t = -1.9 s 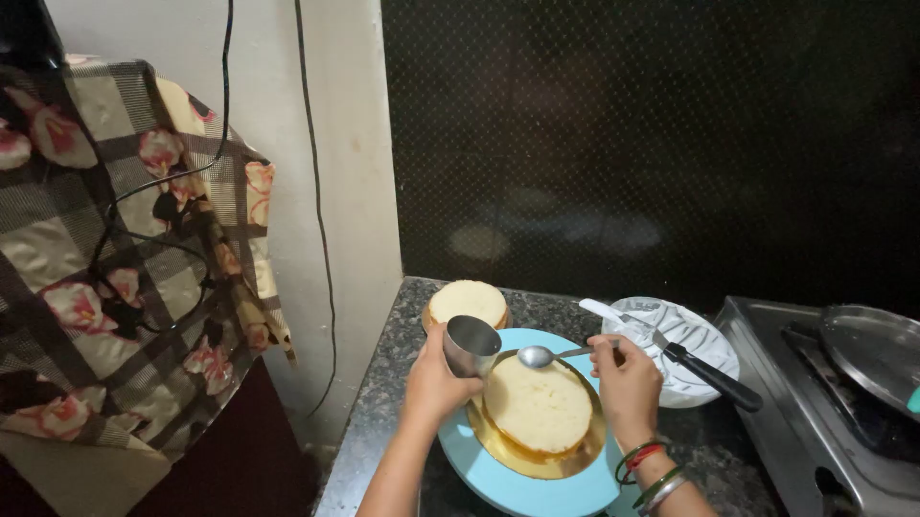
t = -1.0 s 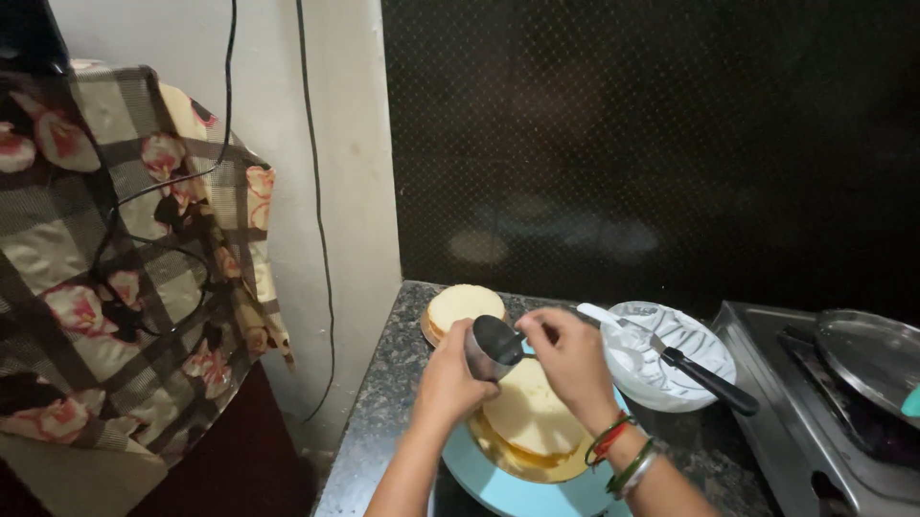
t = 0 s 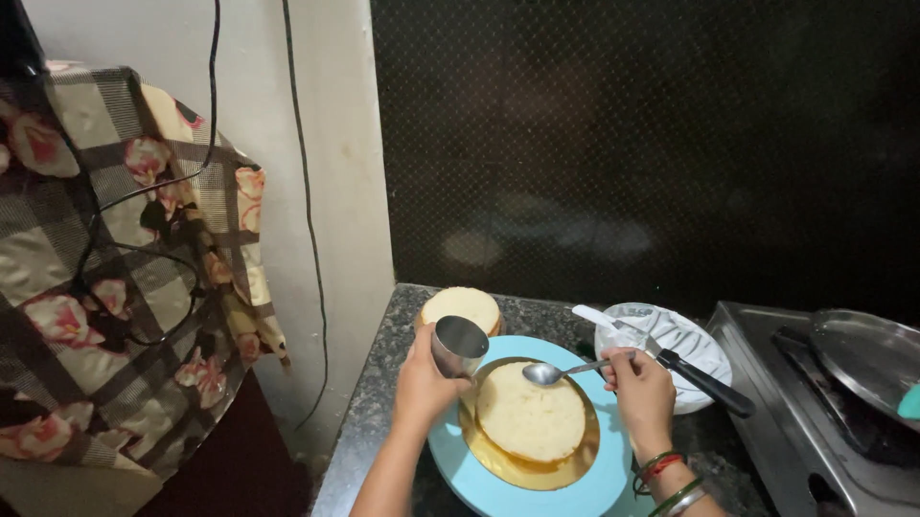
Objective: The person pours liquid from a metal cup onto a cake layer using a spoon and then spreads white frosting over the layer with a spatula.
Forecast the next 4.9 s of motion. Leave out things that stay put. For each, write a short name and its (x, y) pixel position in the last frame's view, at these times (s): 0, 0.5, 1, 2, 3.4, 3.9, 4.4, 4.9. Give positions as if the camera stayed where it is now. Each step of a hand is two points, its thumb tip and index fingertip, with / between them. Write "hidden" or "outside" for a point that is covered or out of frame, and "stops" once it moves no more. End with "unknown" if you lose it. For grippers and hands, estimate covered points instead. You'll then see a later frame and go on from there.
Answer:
metal spoon: (569, 371) (551, 364) (541, 359) (559, 355) (550, 330) (574, 366) (560, 361) (577, 358)
right hand: (617, 353)/(604, 355) (592, 349)/(581, 349) (576, 345)/(568, 348) (589, 341)/(586, 346) (609, 307)/(593, 310) (616, 346)/(605, 348) (598, 341)/(589, 345) (608, 342)/(608, 345)

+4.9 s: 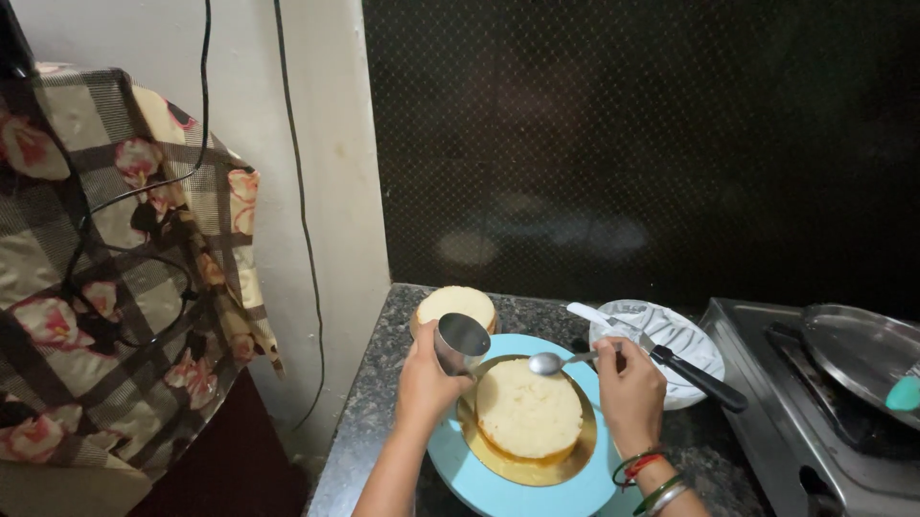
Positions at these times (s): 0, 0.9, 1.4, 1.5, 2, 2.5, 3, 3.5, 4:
steel cup: (460, 343) (493, 343) (470, 341) (469, 342) (472, 349) (472, 352) (471, 351) (477, 351) (511, 347)
metal spoon: (572, 359) (531, 337) (575, 350) (589, 366) (584, 380) (571, 372) (579, 379) (568, 343) (553, 348)
left hand: (468, 381)/(433, 319) (493, 382)/(473, 315) (476, 380)/(446, 317) (478, 380)/(447, 320) (477, 386)/(450, 324) (476, 393)/(449, 326) (477, 390)/(450, 326) (482, 391)/(456, 326) (510, 385)/(495, 316)
right hand: (603, 343)/(603, 345) (572, 311)/(557, 317) (633, 329)/(616, 333) (640, 350)/(626, 352) (625, 369)/(616, 371) (611, 361)/(603, 362) (616, 367)/(611, 369) (625, 340)/(613, 338) (578, 335)/(563, 338)

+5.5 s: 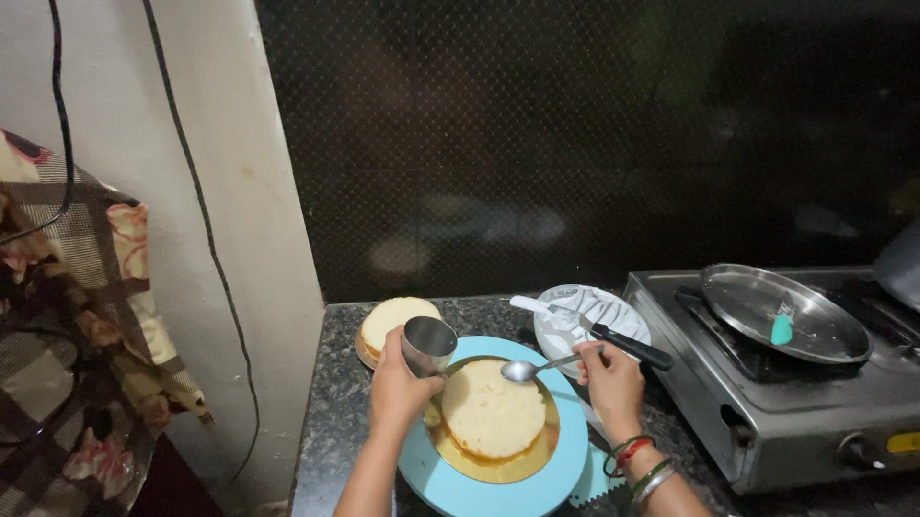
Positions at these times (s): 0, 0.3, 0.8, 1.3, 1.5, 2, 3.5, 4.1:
metal spoon: (546, 366) (561, 375) (564, 375) (511, 326) (464, 335) (471, 335) (555, 378) (546, 363)
right hand: (586, 347)/(575, 349) (601, 353)/(593, 355) (605, 355)/(598, 359) (565, 314)/(554, 313) (486, 323)/(478, 323) (523, 312)/(508, 315) (593, 351)/(584, 356) (586, 344)/(579, 346)

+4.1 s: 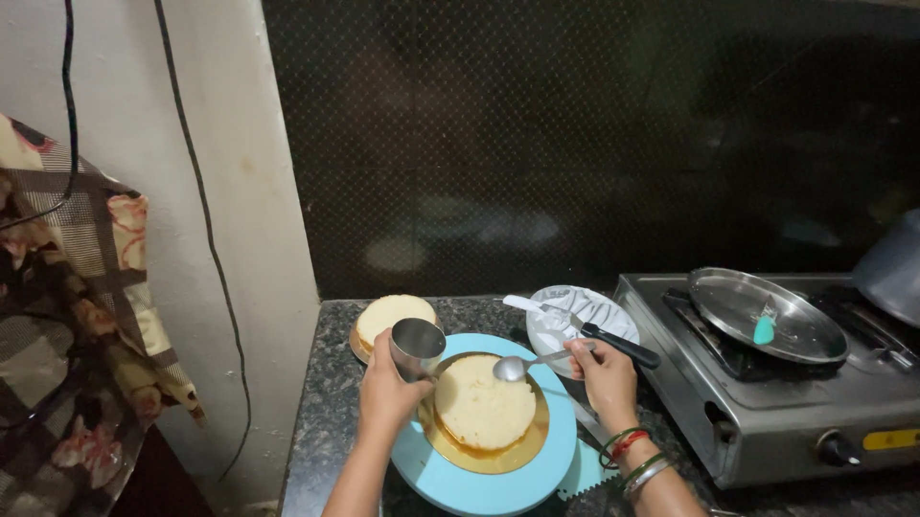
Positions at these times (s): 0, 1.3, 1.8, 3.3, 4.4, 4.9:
metal spoon: (536, 360) (444, 344) (497, 333) (503, 370) (495, 379) (495, 359)
right hand: (576, 342)/(569, 344) (445, 331)/(441, 336) (549, 311)/(536, 315) (540, 346)/(532, 352) (529, 351)/(520, 359) (528, 343)/(521, 345)

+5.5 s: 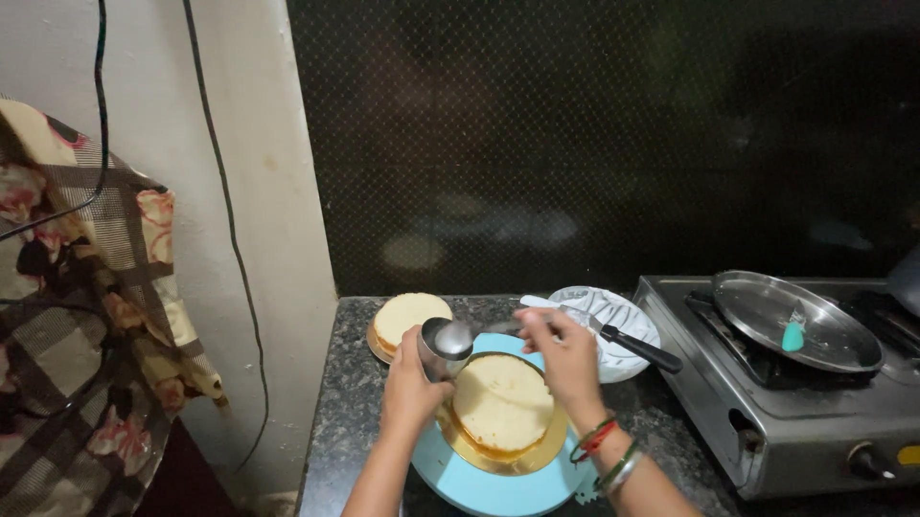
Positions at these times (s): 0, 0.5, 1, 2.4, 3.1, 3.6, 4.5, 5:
metal spoon: (486, 329) (485, 344) (539, 358) (478, 343) (546, 369) (558, 382) (534, 385) (526, 376)
right hand: (530, 315)/(518, 316) (530, 321)/(517, 326) (583, 339)/(571, 340) (486, 334)/(476, 341) (592, 348)/(580, 351) (595, 358)/(584, 361) (578, 360)/(567, 362) (564, 361)/(557, 358)

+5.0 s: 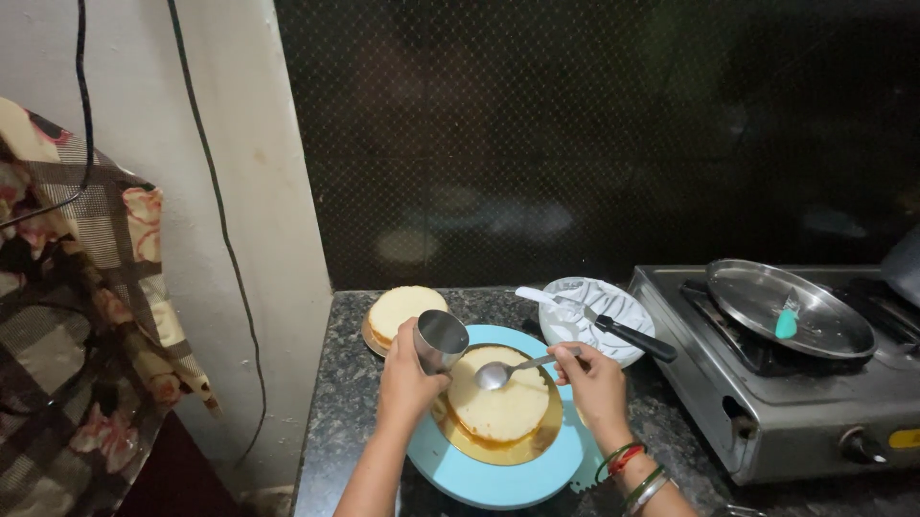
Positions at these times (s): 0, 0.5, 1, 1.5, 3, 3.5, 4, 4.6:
metal spoon: (520, 366) (488, 309) (478, 327) (538, 352) (555, 371) (531, 373) (524, 351) (470, 326)
right hand: (558, 350)/(552, 348) (536, 298)/(525, 295) (507, 309)/(494, 312) (584, 332)/(570, 332) (592, 344)/(582, 350) (569, 346)/(558, 350) (556, 336)/(553, 336) (483, 313)/(475, 315)

